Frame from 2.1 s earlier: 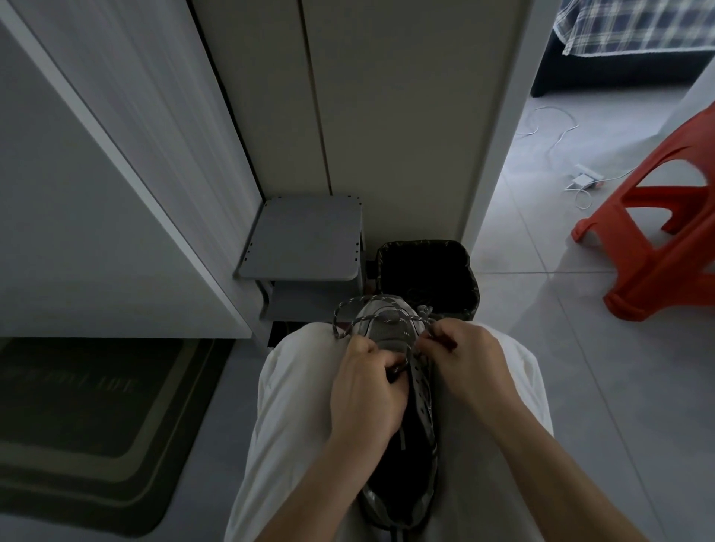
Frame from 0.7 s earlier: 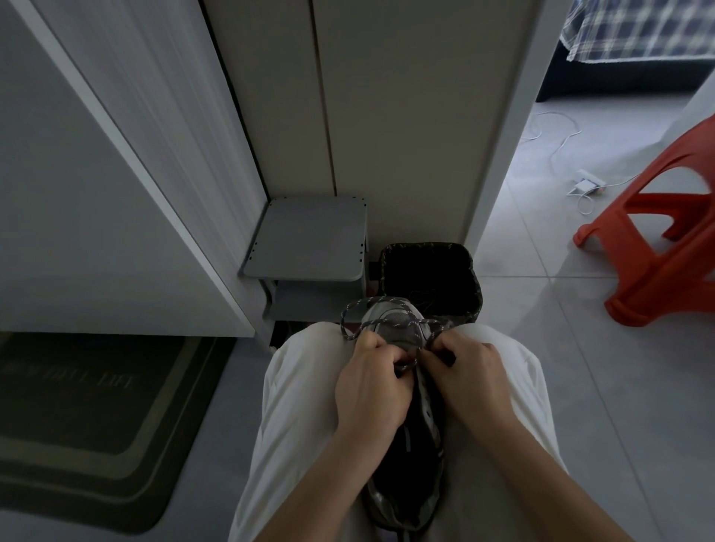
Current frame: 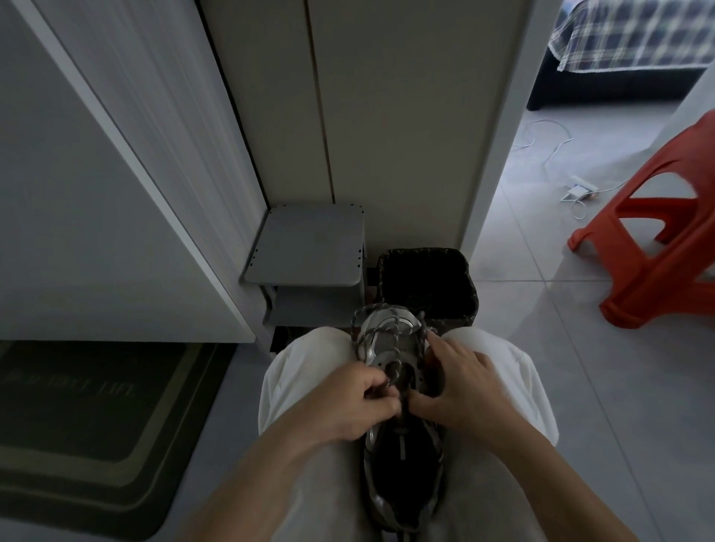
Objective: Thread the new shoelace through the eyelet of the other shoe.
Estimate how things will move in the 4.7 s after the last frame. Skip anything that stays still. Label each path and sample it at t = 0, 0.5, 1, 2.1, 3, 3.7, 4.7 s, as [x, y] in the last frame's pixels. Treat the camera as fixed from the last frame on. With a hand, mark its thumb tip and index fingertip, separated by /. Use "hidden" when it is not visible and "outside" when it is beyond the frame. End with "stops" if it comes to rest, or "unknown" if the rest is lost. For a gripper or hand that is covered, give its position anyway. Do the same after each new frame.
grey and black sneaker: [402, 422] [392, 411] [383, 417] [397, 412] [398, 415] [391, 416] [384, 416]
dark speckled shoelace: [390, 346] [383, 358] [381, 371] [388, 353] [395, 336] [395, 339] [372, 342]
left hand: [399, 398]/[398, 405] [375, 343]/[372, 361] [383, 362]/[369, 360] [393, 356]/[386, 349] [378, 326]/[376, 324] [400, 347]/[390, 330] [374, 356]/[363, 341]
right hand: [397, 390]/[416, 322] [403, 391]/[403, 402] [375, 460]/[387, 466] [389, 524]/[400, 528] [411, 349]/[410, 348] [418, 393]/[415, 381] [399, 401]/[389, 391]

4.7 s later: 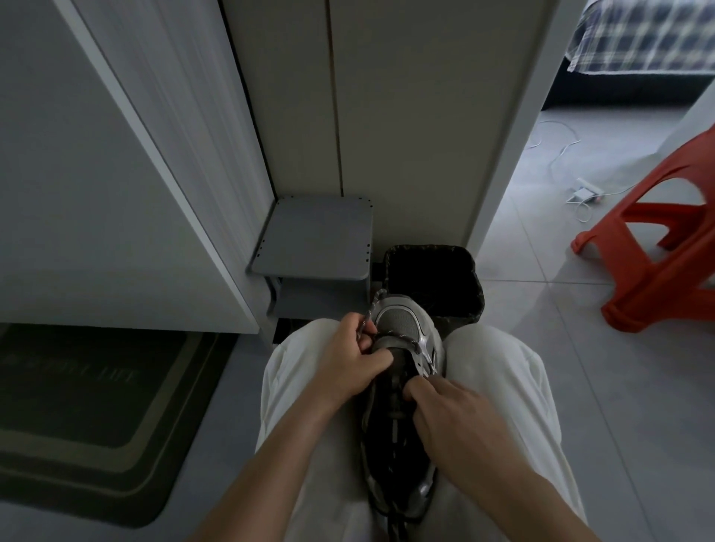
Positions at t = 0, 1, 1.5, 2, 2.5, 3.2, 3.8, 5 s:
grey and black sneaker: [397, 411] [390, 416] [383, 412] [383, 412] [382, 413] [378, 414] [381, 427] [387, 407]
dark speckled shoelace: [385, 338] [366, 308] [351, 337] [338, 332] [348, 331] [351, 330] [349, 346] [373, 348]
left hand: [387, 352]/[376, 336] [377, 321]/[393, 314] [350, 325]/[355, 325] [347, 336]/[346, 343] [353, 342]/[355, 342] [367, 340]/[355, 346] [368, 379]/[360, 384] [371, 360]/[365, 377]
right hand: [413, 397]/[402, 386] [362, 361]/[377, 358] [368, 375]/[376, 364] [374, 370]/[370, 346] [374, 369]/[371, 359] [364, 366]/[360, 358] [374, 371]/[372, 361] [399, 431]/[410, 427]

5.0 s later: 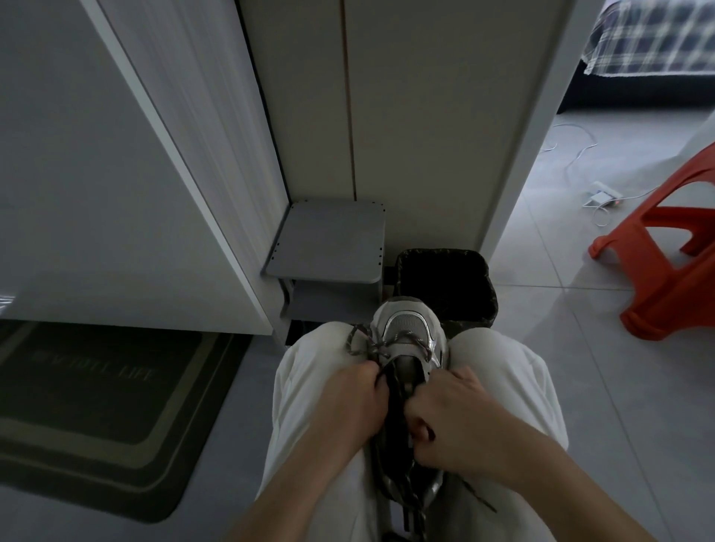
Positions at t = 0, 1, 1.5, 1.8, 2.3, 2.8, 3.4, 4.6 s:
grey and black sneaker: [399, 409] [396, 406] [398, 417] [395, 408] [393, 414] [396, 411] [407, 400] [414, 428]
dark speckled shoelace: [385, 350] [392, 342] [387, 349] [399, 371] [392, 361] [401, 390] [399, 422] [428, 288]
left hand: [383, 362]/[377, 378] [386, 355]/[380, 373] [382, 358]/[379, 377] [384, 358]/[376, 382] [380, 358]/[377, 383] [386, 357]/[376, 381] [384, 345]/[370, 369] [446, 221]/[458, 216]
right hand: [411, 432]/[422, 428] [398, 422]/[411, 415] [388, 366]/[388, 362] [394, 413]/[415, 409] [387, 387]/[398, 385] [395, 400]/[395, 392] [413, 392]/[414, 359] [445, 244]/[442, 209]

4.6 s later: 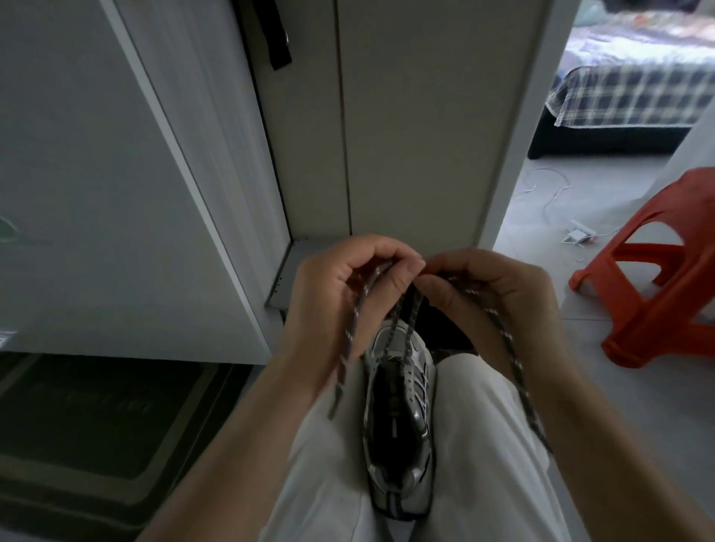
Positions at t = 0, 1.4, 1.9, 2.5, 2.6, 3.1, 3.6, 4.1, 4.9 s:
grey and black sneaker: [398, 421] [398, 421] [388, 423] [397, 417] [397, 417] [403, 415] [404, 417] [399, 398] [407, 389]
dark speckled shoelace: [407, 311] [360, 267] [390, 378] [394, 372] [398, 372] [398, 373] [398, 373] [400, 360] [404, 357]
left hand: [418, 263]/[424, 260] [504, 307]/[497, 309] [395, 396]/[377, 380] [331, 375]/[317, 394] [360, 380]/[347, 387] [382, 405]/[369, 413] [383, 401]/[372, 410] [376, 349]/[362, 375] [409, 403]/[407, 425]
right hand: [416, 279]/[413, 256] [375, 135]/[360, 131] [376, 446]/[389, 422] [465, 363]/[470, 385] [441, 379]/[456, 389] [420, 407]/[419, 387] [423, 407]/[419, 381] [417, 377]/[445, 397] [470, 333]/[469, 335]

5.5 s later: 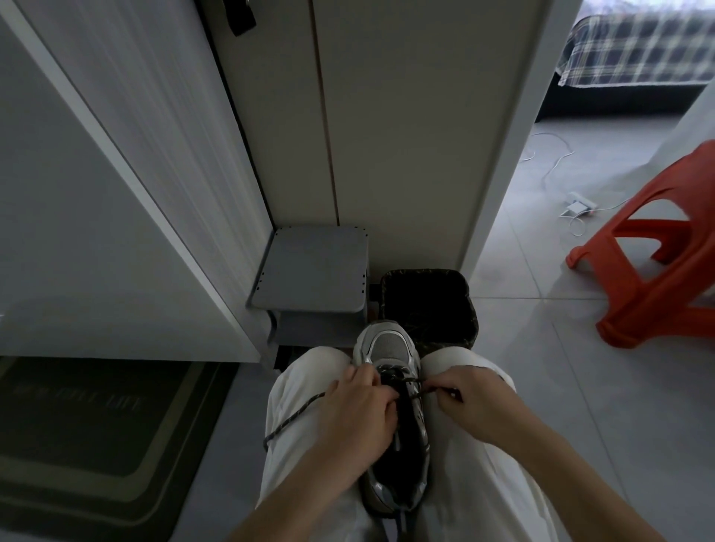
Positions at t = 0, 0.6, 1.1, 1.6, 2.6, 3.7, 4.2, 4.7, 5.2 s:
dark speckled shoelace: [409, 380] [409, 369] [414, 367] [412, 360] [374, 378] [363, 384] [393, 373] [365, 384] [389, 375]
left hand: [400, 396]/[399, 386] [405, 385]/[405, 373] [409, 385]/[406, 372] [408, 376]/[408, 369] [311, 401]/[310, 407] [308, 417]/[304, 413] [387, 378]/[377, 387] [367, 417]/[357, 427] [378, 375]/[367, 375]
right hand: [436, 389]/[416, 384] [423, 375]/[420, 378] [422, 377]/[417, 377] [414, 369]/[414, 370] [396, 403]/[408, 374] [399, 388]/[410, 359] [402, 376]/[415, 373] [406, 396]/[415, 388] [405, 392]/[412, 378]

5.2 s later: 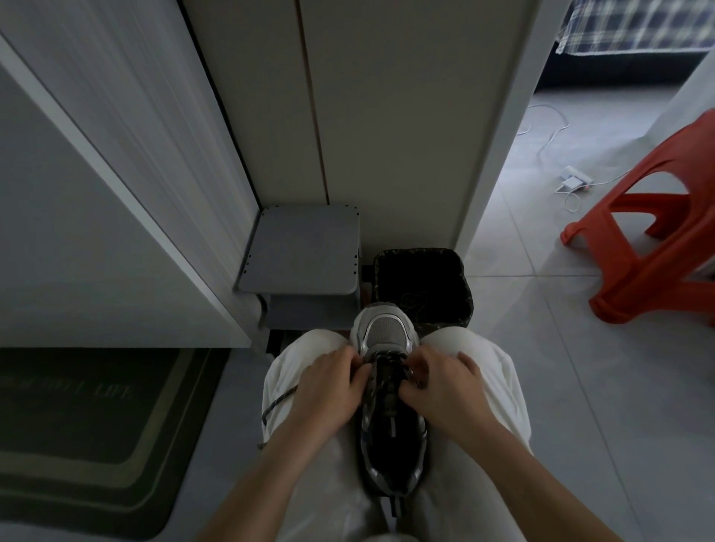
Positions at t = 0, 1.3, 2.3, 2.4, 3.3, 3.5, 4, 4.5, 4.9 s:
dark speckled shoelace: [383, 360] [395, 355] [350, 346] [352, 347] [358, 344] [358, 344] [358, 345] [373, 352] [387, 360]
left hand: [372, 359]/[360, 360] [344, 303]/[351, 315] [331, 345]/[334, 341] [332, 343]/[334, 339] [365, 345]/[366, 346] [362, 341]/[361, 344] [364, 353]/[365, 352] [377, 358]/[371, 355] [369, 370]/[360, 369]
right hand: [400, 376]/[408, 362] [379, 293]/[381, 305] [352, 360]/[363, 364] [360, 371]/[364, 368] [379, 369]/[372, 361] [380, 370]/[373, 361] [379, 370]/[373, 360] [380, 371]/[375, 364] [421, 375]/[424, 370]

